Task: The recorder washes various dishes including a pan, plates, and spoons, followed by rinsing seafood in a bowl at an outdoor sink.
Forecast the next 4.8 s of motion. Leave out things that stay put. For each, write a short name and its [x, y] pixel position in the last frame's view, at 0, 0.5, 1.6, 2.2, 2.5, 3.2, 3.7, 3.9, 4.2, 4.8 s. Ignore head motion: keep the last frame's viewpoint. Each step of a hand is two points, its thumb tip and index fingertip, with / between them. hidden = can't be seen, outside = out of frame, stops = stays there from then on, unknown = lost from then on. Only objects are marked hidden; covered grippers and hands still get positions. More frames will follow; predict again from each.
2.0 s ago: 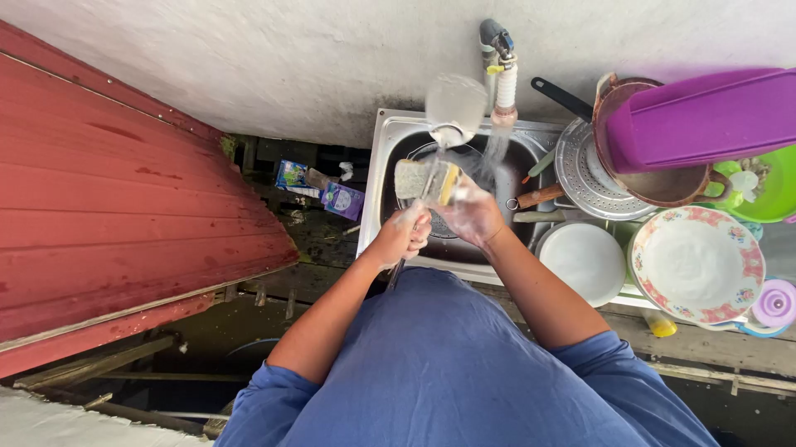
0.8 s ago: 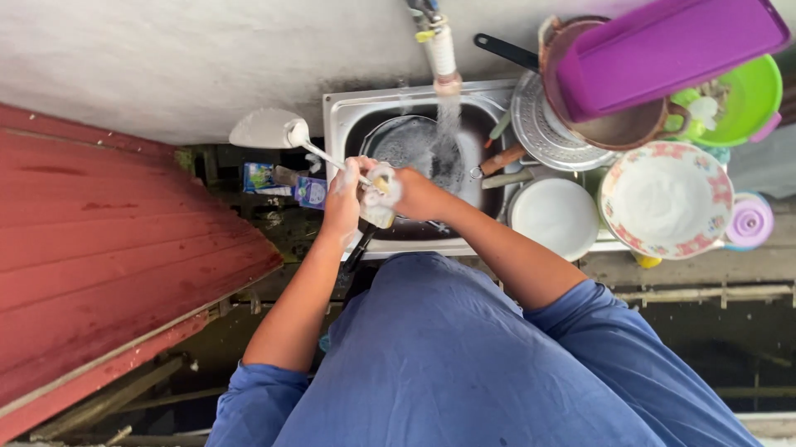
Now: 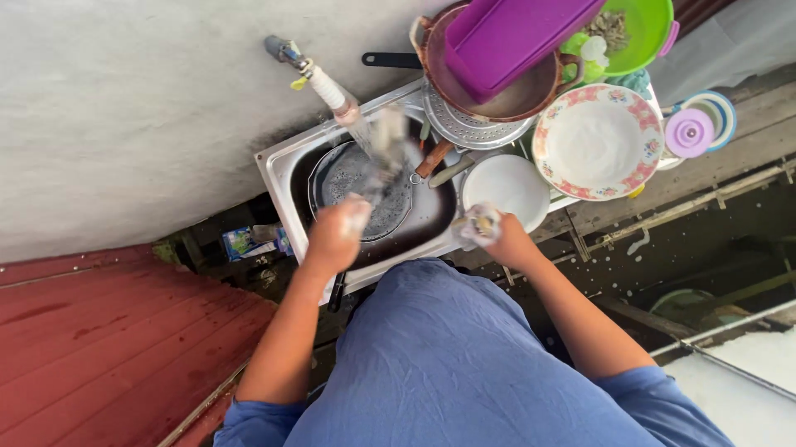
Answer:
long-handled metal spatula: [377, 181] [427, 205] [450, 177] [448, 173] [452, 166] [448, 164] [444, 170] [444, 172] [449, 170] [436, 181]
soapy yellow sponge: [478, 227] [527, 256] [544, 261] [545, 260] [547, 261] [549, 262] [555, 260] [553, 261] [554, 262] [559, 266]
left hand: [366, 206]/[368, 206] [437, 204]/[431, 206] [465, 169]/[466, 163] [450, 172]/[451, 165] [462, 161]/[464, 155] [459, 173]/[464, 155] [417, 196]/[418, 188] [422, 193]/[421, 193] [432, 188]/[428, 188] [382, 187]/[346, 180]
right hand: [463, 233]/[469, 220] [517, 255]/[526, 244] [533, 260]/[541, 250] [533, 259]/[542, 249] [535, 259]/[544, 251] [538, 260]/[546, 252] [544, 257]/[554, 249] [542, 259]/[551, 250] [543, 260]/[552, 250] [548, 263]/[557, 255]

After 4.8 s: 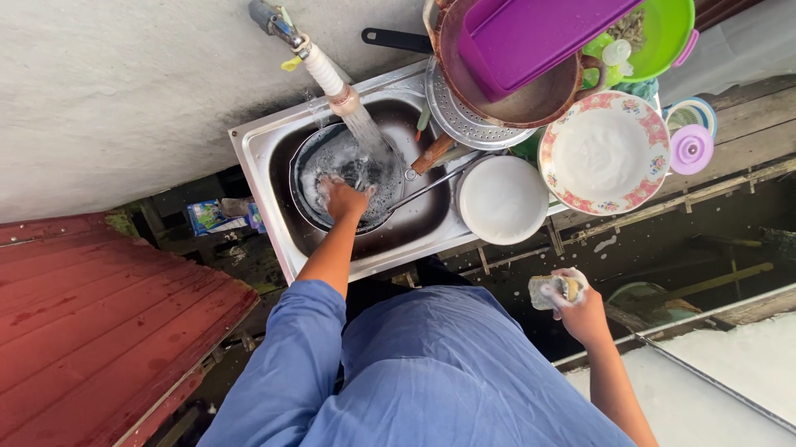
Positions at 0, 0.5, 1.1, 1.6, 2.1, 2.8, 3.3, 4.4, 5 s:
soapy yellow sponge: [553, 291] [559, 293] [562, 298] [544, 278] [435, 205] [330, 198] [329, 214] [331, 235] [305, 241]
bunch of metal spoons: hidden hidden hidden [353, 181] [331, 213] [309, 232] [316, 244] [288, 248] [284, 251]
left hand: [372, 186]/[334, 175] [363, 183]/[362, 178] [374, 175]/[376, 178] [363, 179]/[369, 183] [341, 214]/[352, 209] [321, 231]/[331, 239] [340, 246]/[345, 248] [306, 250]/[313, 249] [288, 267]/[287, 247]
right hand: [543, 287]/[552, 278] [546, 290]/[559, 281] [550, 294]/[564, 285] [532, 276]/[543, 264] [434, 223]/[441, 198] [340, 209]/[335, 191] [318, 235]/[317, 208] [320, 235]/[316, 221] [315, 263]/[296, 255]

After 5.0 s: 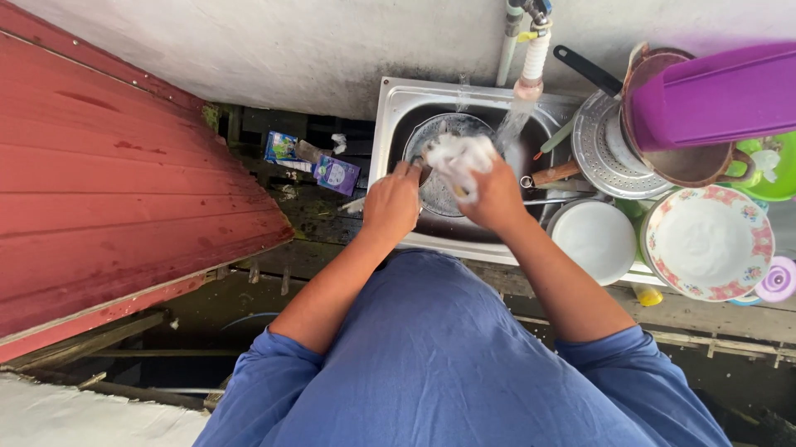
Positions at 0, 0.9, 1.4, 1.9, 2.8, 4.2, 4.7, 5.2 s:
soapy yellow sponge: [458, 161] [491, 169] [477, 163] [478, 168] [481, 160] [450, 163] [526, 182] [593, 234]
bunch of metal spoons: [415, 169] [427, 156] [444, 159] [438, 159] [440, 157] [442, 162] [430, 171] [441, 178]
left hand: [412, 184]/[418, 167] [412, 179]/[412, 151] [450, 183]/[449, 171] [444, 173]/[446, 181] [442, 181]/[449, 180] [440, 191]/[447, 182] [427, 192]/[435, 187] [445, 194]/[445, 198]
right hand: [450, 186]/[447, 169] [466, 174]/[478, 164] [460, 166]/[462, 162] [461, 177]/[466, 170] [470, 179]/[469, 164] [453, 196]/[449, 176] [522, 182]/[531, 169] [597, 236]/[609, 229]

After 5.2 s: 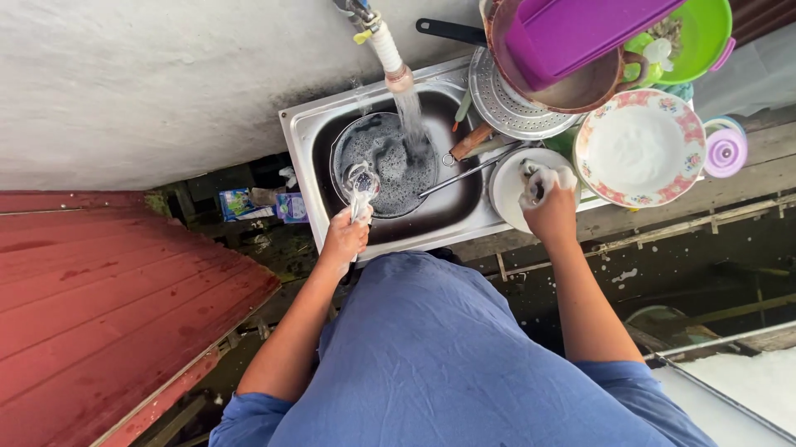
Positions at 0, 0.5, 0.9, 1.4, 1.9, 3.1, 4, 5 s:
bunch of metal spoons: [359, 199] [388, 167] [346, 215] [326, 237] [398, 160] [429, 122] [424, 139] [424, 132]
left hand: [369, 212]/[372, 216] [397, 180]/[402, 181] [362, 223]/[366, 226] [340, 246]/[344, 245] [406, 161]/[404, 169] [407, 63]/[404, 66] [414, 95]/[412, 86] [418, 84]/[423, 94]
right hand: [526, 194]/[533, 184] [436, 174]/[440, 157] [387, 91]/[383, 94] [389, 87]/[396, 91] [400, 116]/[394, 115] [421, 121]/[412, 114] [413, 128]/[408, 131] [414, 114]/[414, 123]

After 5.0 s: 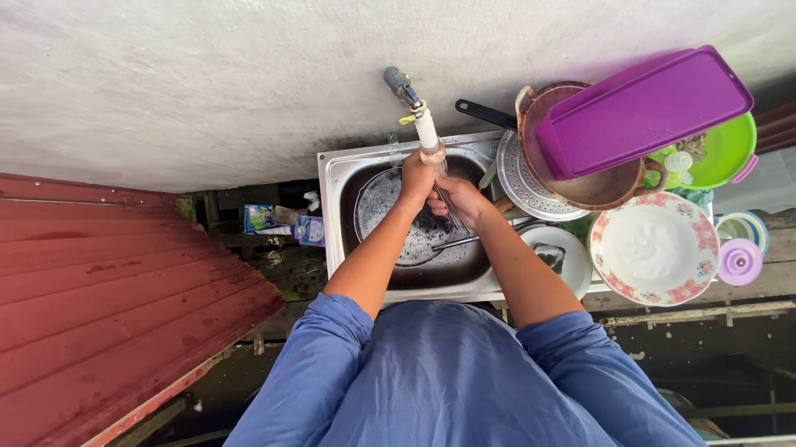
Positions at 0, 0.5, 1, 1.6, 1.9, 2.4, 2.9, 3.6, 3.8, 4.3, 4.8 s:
bunch of metal spoons: [442, 190] [451, 185] [439, 190] [441, 188] [432, 186] [457, 196] [445, 196] [457, 167] [463, 162] [435, 167] [433, 164]
left hand: [443, 146]/[446, 154] [440, 161]/[445, 154] [436, 150]/[439, 156] [430, 168]/[438, 155] [422, 166]/[425, 163] [412, 162]/[416, 161] [446, 199]/[451, 206] [418, 152]/[422, 154] [429, 132]/[440, 142] [425, 130]/[433, 141] [417, 111]/[424, 118]
right hand: [435, 173]/[434, 181] [444, 165]/[433, 183] [439, 159]/[431, 188] [443, 171]/[431, 190] [434, 189]/[440, 179] [442, 172]/[440, 167] [441, 163]/[435, 171] [449, 158]/[447, 171] [456, 148]/[448, 156] [426, 164]/[427, 171] [438, 168]/[436, 183]

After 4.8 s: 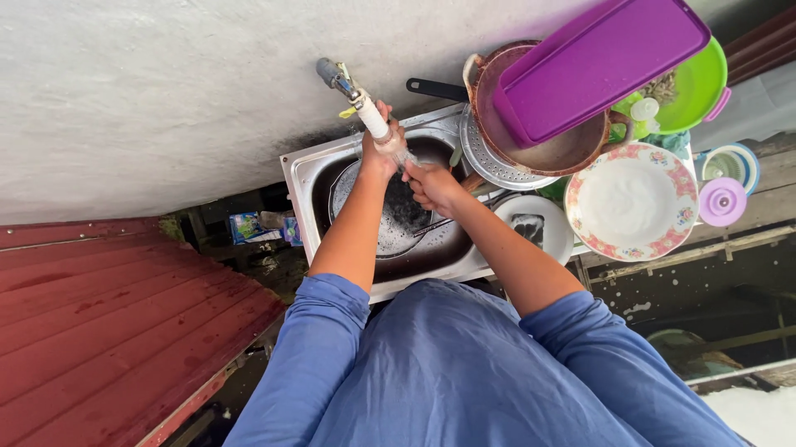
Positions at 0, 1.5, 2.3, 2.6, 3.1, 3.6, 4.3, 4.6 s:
bunch of metal spoons: [403, 158] [401, 165] [414, 177] [417, 182] [416, 179] [408, 195] [417, 186] [412, 184]
left hand: [378, 105]/[388, 111] [385, 130]/[382, 122] [386, 124]/[404, 132] [383, 126]/[400, 137] [406, 148]/[410, 140] [391, 167]/[397, 170] [406, 153]/[416, 156] [397, 155]/[395, 144]
right hand: [408, 162]/[409, 178] [406, 169]/[405, 184] [420, 183]/[411, 176] [430, 180]/[420, 195] [417, 184]/[413, 186] [401, 176]/[392, 176] [408, 174]/[410, 189] [409, 187]/[402, 190]

